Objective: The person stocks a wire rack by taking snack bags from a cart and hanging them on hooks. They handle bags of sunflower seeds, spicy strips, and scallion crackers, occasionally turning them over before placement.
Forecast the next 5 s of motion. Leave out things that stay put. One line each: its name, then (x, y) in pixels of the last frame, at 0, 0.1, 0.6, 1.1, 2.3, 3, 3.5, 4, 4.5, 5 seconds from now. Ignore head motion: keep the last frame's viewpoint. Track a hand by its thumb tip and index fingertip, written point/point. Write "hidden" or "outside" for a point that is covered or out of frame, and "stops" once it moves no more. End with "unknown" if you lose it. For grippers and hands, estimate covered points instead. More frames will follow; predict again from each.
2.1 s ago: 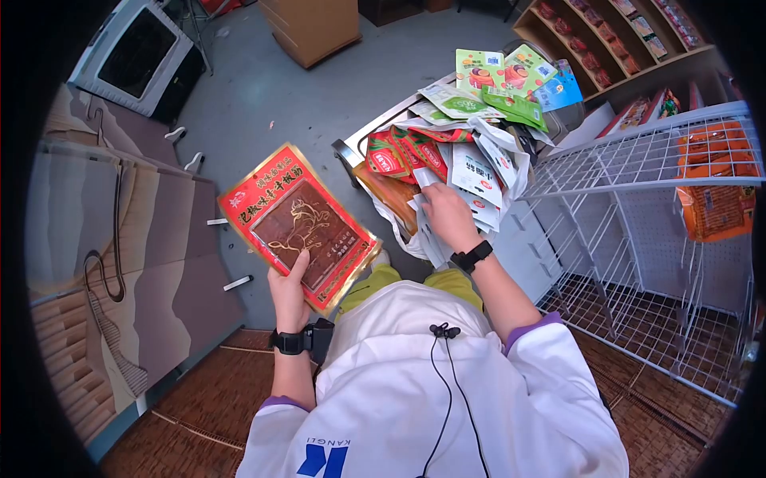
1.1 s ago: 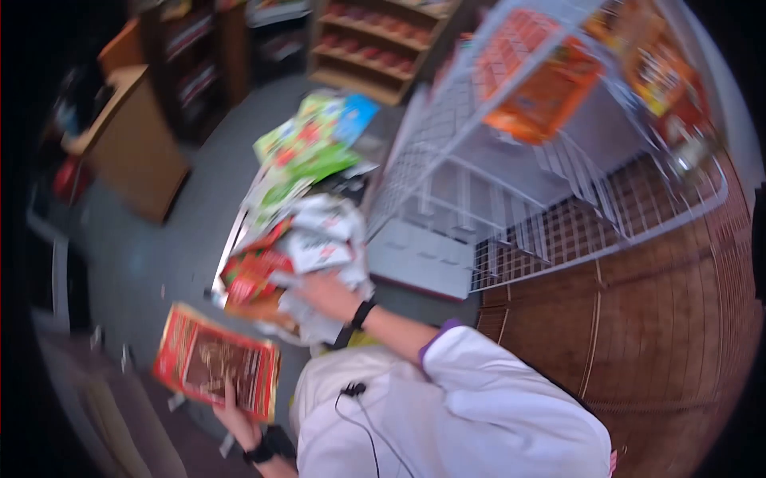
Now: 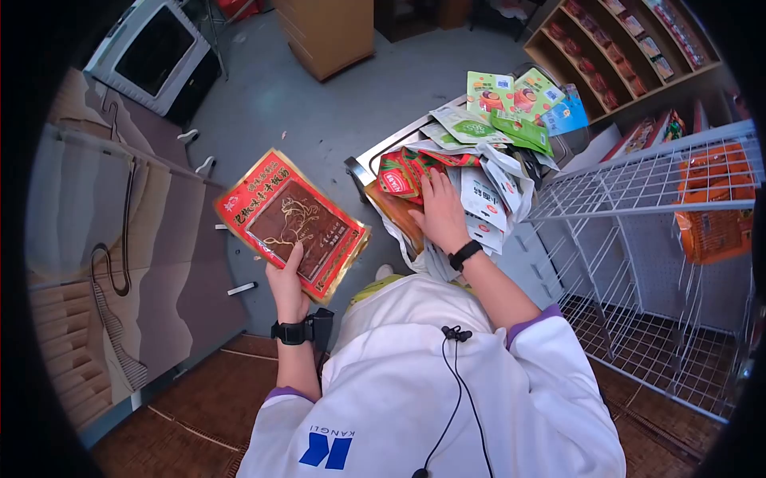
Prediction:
red and gold beef tendon snack packs: (292, 225) (290, 225) (288, 227) (290, 229) (297, 229) (289, 175) (381, 156) (321, 125) hidden hidden
red scallion cracker bag: (419, 171) (417, 167) (426, 157) (421, 164) (414, 163) (430, 168) (410, 161) (370, 208) (319, 264) (318, 260)
red scallion cracker bag: hidden hidden hidden hidden hidden hidden hidden (366, 166) (292, 205) (293, 202)
red scallion cracker bag: (397, 177) (398, 174) (414, 154) (409, 164) (397, 164) hidden hidden (304, 177) (257, 183) (258, 176)
left hand: (299, 244)/(292, 235) (296, 244)/(289, 236) (293, 246)/(287, 237) (297, 247)/(292, 236) (301, 249)/(297, 240) (289, 209)/(293, 183) (414, 252)/(376, 185) (341, 232)/(327, 212) (274, 262)/(275, 252) (275, 262)/(277, 250)
right hand: (415, 211)/(424, 176) (409, 201)/(421, 168) (438, 171)/(440, 169) (431, 187)/(437, 180) (425, 179)/(422, 167) (477, 148)/(464, 125) (412, 165)/(421, 138) (328, 215)/(355, 156) (463, 170)/(461, 164) (479, 146)/(477, 143)

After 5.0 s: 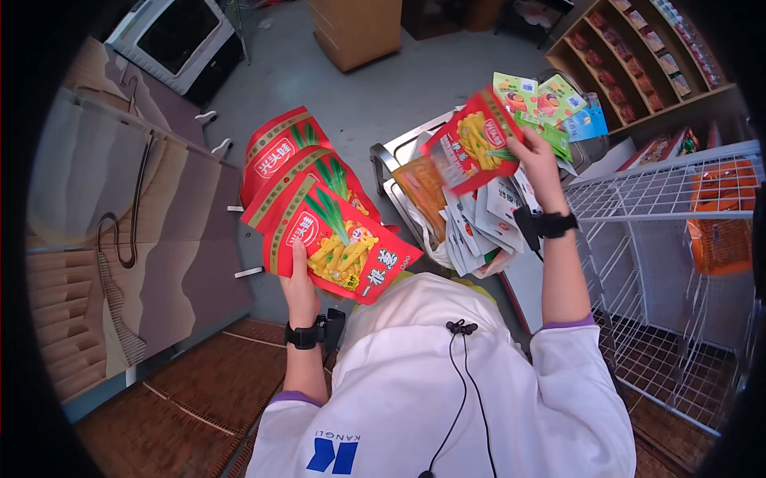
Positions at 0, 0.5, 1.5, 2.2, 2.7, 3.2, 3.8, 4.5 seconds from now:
red scallion cracker bag: (474, 143) (469, 264) (593, 240) (662, 282) (665, 336) (579, 356) (557, 326) (629, 356)
red scallion cracker bag: (339, 244) (362, 228) (367, 243) (378, 244) (389, 252) (515, 277) (518, 265) (554, 266)
red scallion cracker bag: (317, 183) (360, 164) (366, 173) (376, 176) (393, 181) (541, 248) (548, 243) (570, 252)
red scallion cracker bag: (283, 155) (341, 133) (350, 131) (363, 134) (360, 139) (571, 214) (579, 225) (596, 235)
left hand: (295, 242)/(297, 231) (327, 215)/(326, 205) (329, 215)/(329, 203) (338, 225)/(333, 209) (358, 246)/(334, 222) (515, 283)/(509, 269) (510, 289)/(513, 278) (546, 287)/(546, 268)
right hand: (507, 143)/(505, 140) (506, 312)/(497, 293) (668, 258)/(661, 218) (678, 314)/(686, 292) (690, 326)/(695, 321) (614, 349)/(620, 342) (604, 294)/(637, 271) (658, 348)/(664, 349)

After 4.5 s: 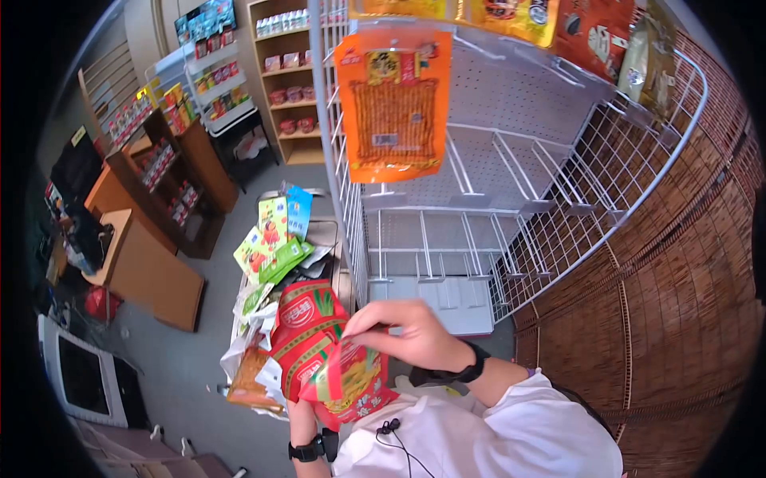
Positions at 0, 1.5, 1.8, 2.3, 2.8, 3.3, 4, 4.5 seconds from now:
red scallion cracker bag: (349, 378) (487, 114) (488, 109) (473, 104) (480, 100) (461, 84) (454, 86) (454, 86)
red scallion cracker bag: (302, 364) (343, 374) (341, 370) (337, 372) (339, 375) (339, 379) (334, 378) (299, 394)
red scallion cracker bag: (302, 344) (316, 331) (314, 327) (311, 327) (311, 331) (306, 336) (313, 330) (271, 351)
red scallion cracker bag: (305, 311) (288, 310) (283, 307) (281, 312) (283, 312) (277, 319) (291, 304) (249, 331)
yellow sunflower seed bag: (509, 16) (509, 16) (509, 16) (509, 16) (509, 16) (509, 16) (509, 16) (464, 12)
left hand: (306, 383)/(303, 369) (312, 374)/(306, 366) (316, 369)/(312, 360) (314, 374)/(306, 364) (317, 373)/(302, 364) (311, 381)/(301, 371) (303, 380)/(302, 369) (270, 391)/(274, 382)
right hand: (360, 342)/(357, 340) (516, 56)/(521, 50) (510, 55)/(522, 46) (498, 62)/(515, 44) (492, 81)/(493, 76) (478, 62)/(482, 58) outside outside

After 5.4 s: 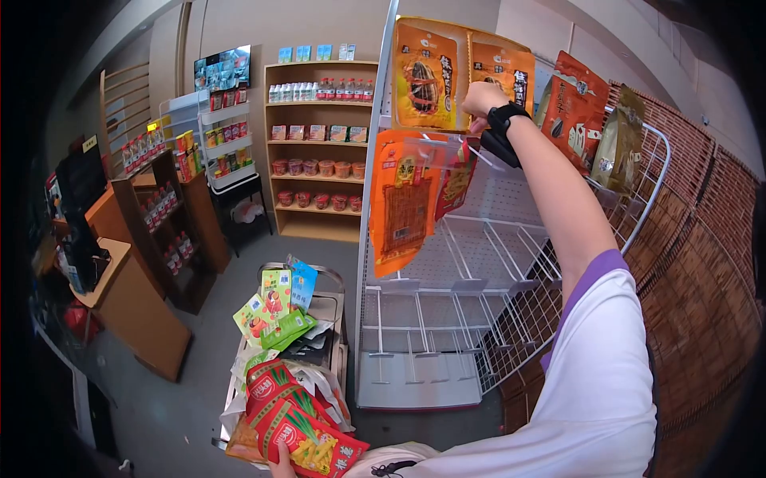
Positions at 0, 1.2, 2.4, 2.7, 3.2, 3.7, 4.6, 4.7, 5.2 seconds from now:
red scallion cracker bag: (309, 445) (308, 445) (318, 438) (353, 427) (361, 430) (376, 402) (483, 232) (484, 225) (485, 215)
red scallion cracker bag: (287, 400) (286, 406) (290, 397) (339, 376) (344, 379) (322, 423) (347, 424) stops
red scallion cracker bag: (268, 381) (266, 386) (265, 362) (318, 356) (314, 366) (312, 368) (311, 371) stops
yellow sunflower seed bag: (429, 79) (431, 79) (427, 106) stops
yellow sunflower seed bag: (503, 78) (507, 81) (503, 115) stops
left hand: (284, 441)/(282, 432) (282, 446)/(280, 436) (279, 429)/(274, 418) (319, 424)/(319, 415) (328, 427)/(326, 416) (329, 427)/(325, 418) (325, 427)/(328, 421) (326, 427)/(328, 421) (335, 427)/(324, 422)
right hand: (469, 105)/(472, 115) (461, 105)/(468, 116) (467, 251)/(490, 247) (367, 406)/(365, 381) (368, 411)/(373, 401) (391, 375)/(394, 375) (518, 220)/(515, 203) (520, 215)/(517, 198) (520, 201)/(518, 184)

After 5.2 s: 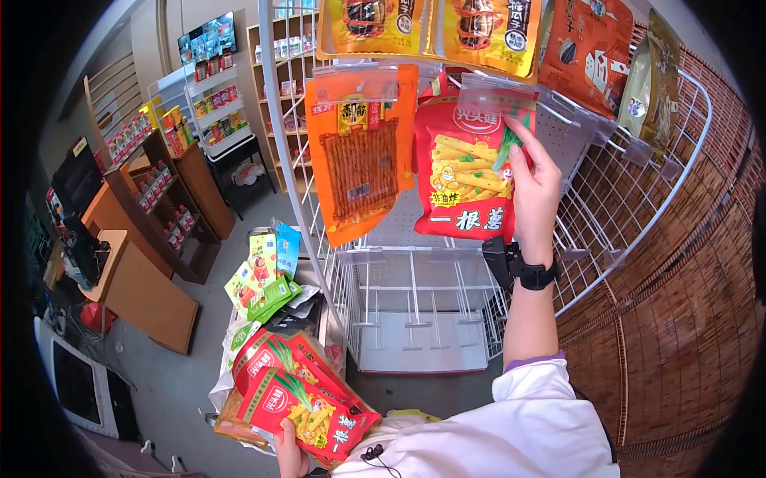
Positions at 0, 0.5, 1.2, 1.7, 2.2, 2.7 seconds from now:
red and gold beef tendon snack packs: (326, 370) (324, 370) hidden hidden (296, 350) (330, 394)
red scallion cracker bag: (472, 165) (471, 160) (454, 126) stops
red scallion cracker bag: (306, 416) (306, 414) (307, 414) (307, 419) (308, 405) (436, 242)
red scallion cracker bag: (268, 361) (267, 360) (263, 362) (277, 366) (265, 392) (293, 395)
right hand: (514, 146)/(510, 121) (508, 143)/(507, 118) (484, 189)/(487, 171) (311, 398)/(307, 373) (314, 377)/(311, 371) (473, 213)/(483, 200)

